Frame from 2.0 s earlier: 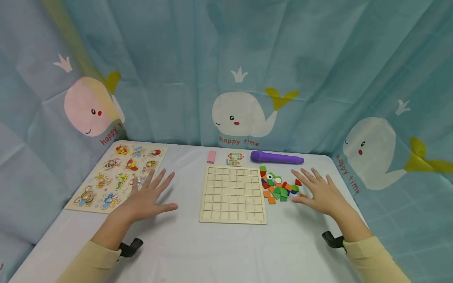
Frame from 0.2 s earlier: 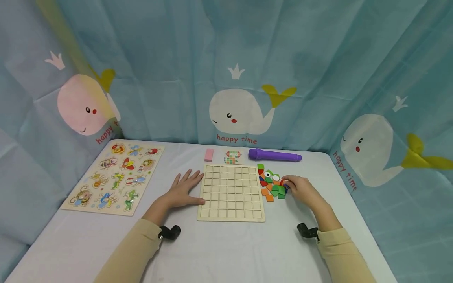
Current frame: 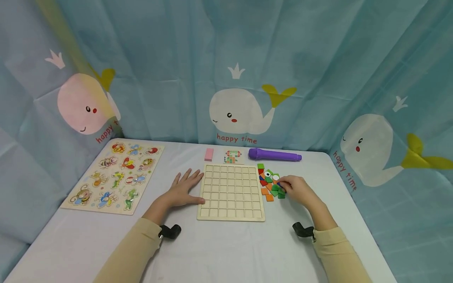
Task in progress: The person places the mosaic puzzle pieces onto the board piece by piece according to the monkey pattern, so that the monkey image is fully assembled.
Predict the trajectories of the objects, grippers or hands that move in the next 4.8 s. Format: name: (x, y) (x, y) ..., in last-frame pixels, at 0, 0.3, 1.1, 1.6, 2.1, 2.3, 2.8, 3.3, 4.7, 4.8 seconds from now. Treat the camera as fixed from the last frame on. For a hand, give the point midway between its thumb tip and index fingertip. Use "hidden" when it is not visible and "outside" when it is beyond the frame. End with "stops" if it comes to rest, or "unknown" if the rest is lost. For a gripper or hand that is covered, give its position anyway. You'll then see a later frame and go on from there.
blue semicircle tile: (280, 184) (269, 180) (253, 182) stops
orange square tile: (269, 186) (269, 186) (269, 186) (269, 186) (269, 186) (269, 186) (268, 187) (266, 187) (245, 182) (246, 182)
right hand: (275, 184) (265, 182) (248, 183) (249, 182) (264, 181) (266, 183) (267, 189) (269, 187) (241, 181) (241, 181)

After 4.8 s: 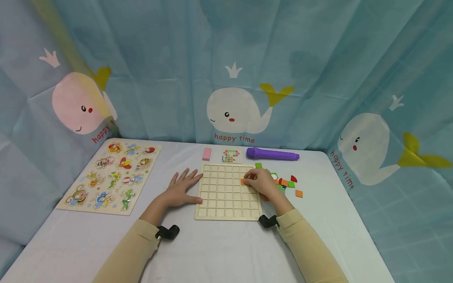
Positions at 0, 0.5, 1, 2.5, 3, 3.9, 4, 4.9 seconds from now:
red quarter-circle tile: (258, 170) (258, 170) (258, 171) (257, 168) (247, 172) (243, 175) stops
right hand: (239, 181) (254, 174) (256, 171) (252, 169) (243, 172) (240, 176) (240, 176) (256, 183)

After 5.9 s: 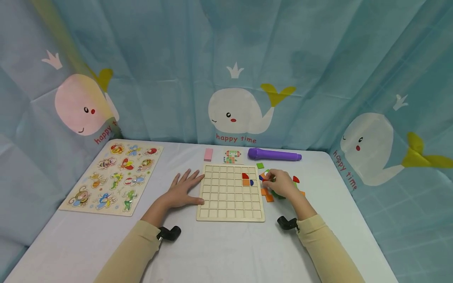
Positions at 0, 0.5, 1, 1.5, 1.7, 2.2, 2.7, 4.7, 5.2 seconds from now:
red quarter-circle tile: (265, 181) (255, 180) (247, 189) stops
dark green square tile: hidden hidden hidden hidden hidden hidden (269, 180) (257, 177) (241, 184)
right hand: (260, 183) (251, 180) (244, 187) (241, 189) (241, 188) (252, 182) (265, 181) (253, 180) (239, 183)

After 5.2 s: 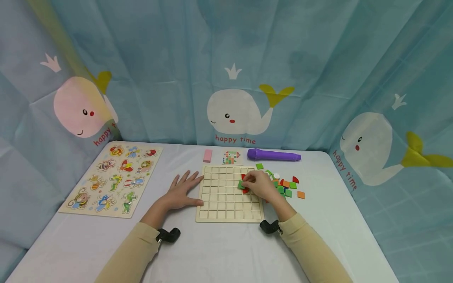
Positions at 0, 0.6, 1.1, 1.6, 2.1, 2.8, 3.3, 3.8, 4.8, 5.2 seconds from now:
round white eye tile: (277, 175) (277, 175) (277, 175) (277, 175) (277, 174) (271, 176) (255, 181) (242, 180) (237, 183) (237, 183)
right hand: (238, 184) (234, 190) (238, 185) (256, 174) (270, 175) (266, 173) (251, 177) (239, 178) (237, 177) (239, 180)

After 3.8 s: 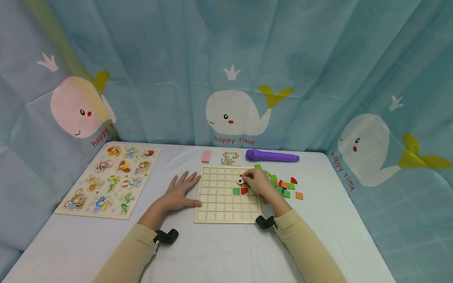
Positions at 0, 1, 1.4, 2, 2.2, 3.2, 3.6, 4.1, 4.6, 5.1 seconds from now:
light green square tile: (258, 167) (258, 167) (258, 167) (258, 167) (258, 167) (254, 167) (244, 172) (236, 176) stops
right hand: (237, 179) (235, 177) (237, 181) (257, 168) (256, 168) (250, 169) (240, 171) (233, 174) (231, 176) (242, 173)

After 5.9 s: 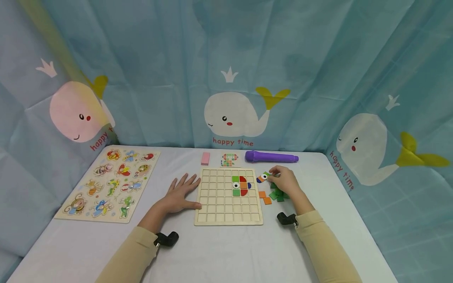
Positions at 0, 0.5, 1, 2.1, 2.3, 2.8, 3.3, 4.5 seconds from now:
light green square tile: (273, 178) (273, 178) (271, 176) (259, 170) (256, 170) (241, 173) (233, 177) (231, 179)
right hand: (264, 176) (268, 178) (267, 177) (255, 170) (250, 171) (237, 174) (229, 175) (244, 173)

